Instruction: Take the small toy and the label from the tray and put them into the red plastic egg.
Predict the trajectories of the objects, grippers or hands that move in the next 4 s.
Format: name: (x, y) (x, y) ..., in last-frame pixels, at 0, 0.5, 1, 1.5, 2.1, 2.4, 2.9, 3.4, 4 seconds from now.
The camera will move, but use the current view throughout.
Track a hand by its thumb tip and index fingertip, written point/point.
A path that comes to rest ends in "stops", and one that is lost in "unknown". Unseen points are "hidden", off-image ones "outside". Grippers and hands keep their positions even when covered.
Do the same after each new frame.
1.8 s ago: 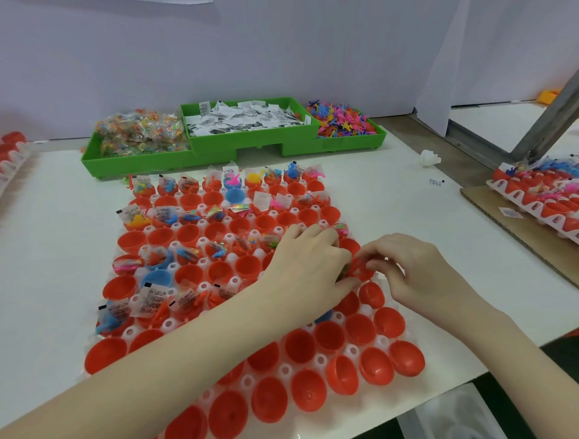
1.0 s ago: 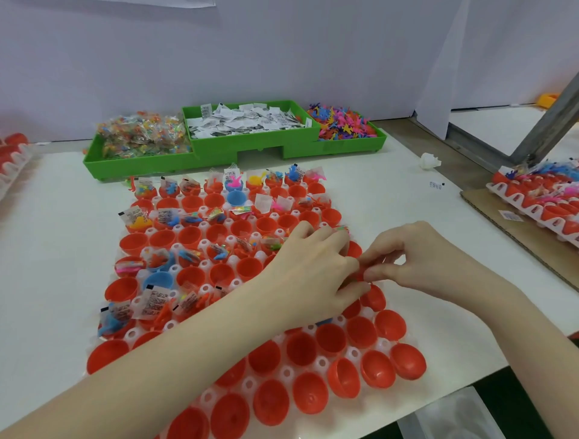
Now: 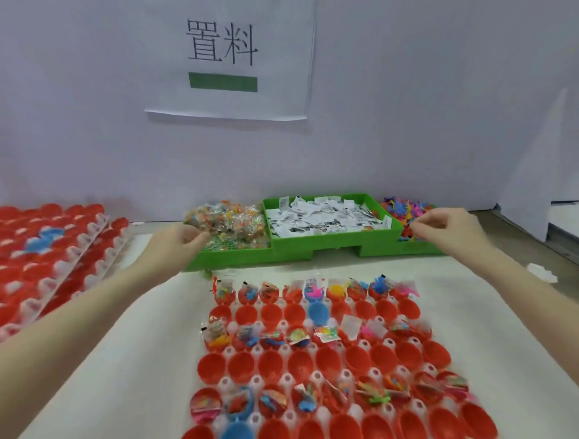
white printed label: hidden hidden hidden hidden hidden hidden hidden (352, 199) (291, 262)
left hand: (209, 230)/(203, 249) (223, 232)/(203, 247) (227, 238)/(226, 230) (226, 221)/(222, 214) (232, 232)/(234, 222) (231, 232)/(234, 224) (231, 226)/(231, 217) (222, 225)/(222, 218) (292, 288)/(305, 274)
right hand: (409, 225)/(409, 231) (404, 234)/(404, 227) (393, 208)/(404, 217) (400, 174)/(400, 205) (423, 207)/(426, 196) (421, 220)/(418, 185) (334, 226)/(340, 215) (352, 188)/(353, 195) (291, 237)/(303, 258)

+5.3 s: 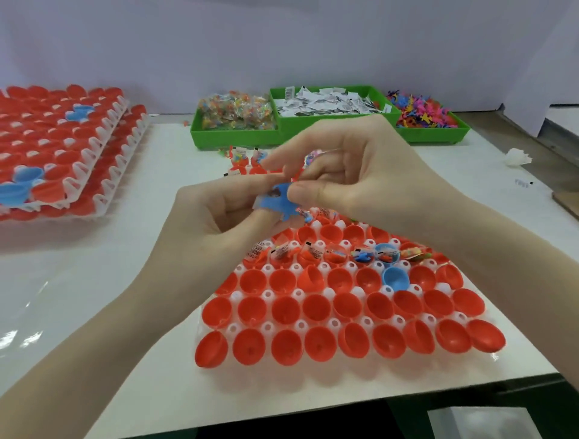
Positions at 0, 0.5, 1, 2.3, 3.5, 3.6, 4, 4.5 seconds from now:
small blue toy: (280, 202) (233, 229) (213, 267) hidden hidden hidden hidden hidden
white printed label: (263, 202) (211, 224) (184, 269) hidden hidden hidden hidden hidden
right hand: (281, 193)/(257, 167) (220, 227)/(203, 212) (199, 268)/(183, 266) unknown

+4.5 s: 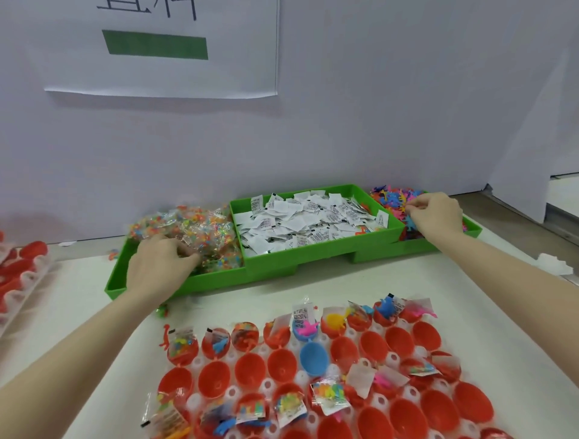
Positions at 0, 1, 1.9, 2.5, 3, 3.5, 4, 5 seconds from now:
clear packet of colorful candy: hidden hidden (132, 308) (205, 400) hidden hidden hidden hidden
white printed label: hidden hidden (305, 219) (251, 408) hidden hidden hidden hidden
left hand: (198, 248)/(192, 255) (139, 250)/(160, 249) (132, 300)/(136, 315) (216, 413)/(259, 379) unknown
right hand: (409, 202)/(407, 201) (427, 200)/(428, 193) (292, 204)/(297, 206) (261, 420)/(269, 430) unknown

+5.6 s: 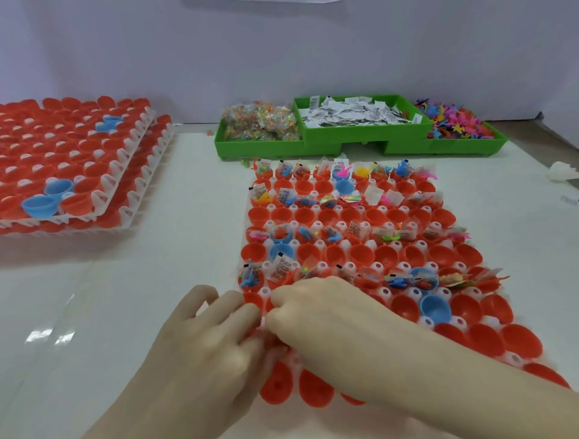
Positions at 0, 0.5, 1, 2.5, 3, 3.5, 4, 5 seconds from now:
white printed label: hidden hidden hidden hidden (380, 92) (385, 77) (351, 127) (372, 198)
small light blue toy: hidden hidden hidden hidden hidden hidden (397, 117) (390, 207)
left hand: (277, 332)/(248, 353) (249, 120)/(249, 142) (276, 130)/(258, 130) (261, 108)/(263, 104) (267, 112)/(265, 108) (273, 107)/(272, 105) (366, 132)/(369, 114) (397, 211)/(413, 221)

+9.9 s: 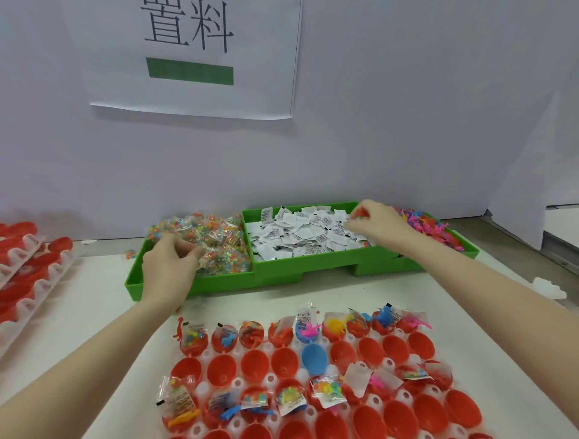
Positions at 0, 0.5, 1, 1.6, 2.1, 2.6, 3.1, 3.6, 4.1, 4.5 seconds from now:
white printed label: hidden (341, 221) (301, 309) outside hidden outside outside hidden hidden hidden
clear packet of colorful candy: hidden hidden (283, 300) outside hidden outside outside hidden hidden hidden
left hand: (202, 244)/(196, 250) (204, 232)/(198, 230) (306, 313)/(312, 275) outside unknown
right hand: (346, 219)/(348, 216) (340, 215)/(346, 220) (312, 302)/(305, 314) outside unknown

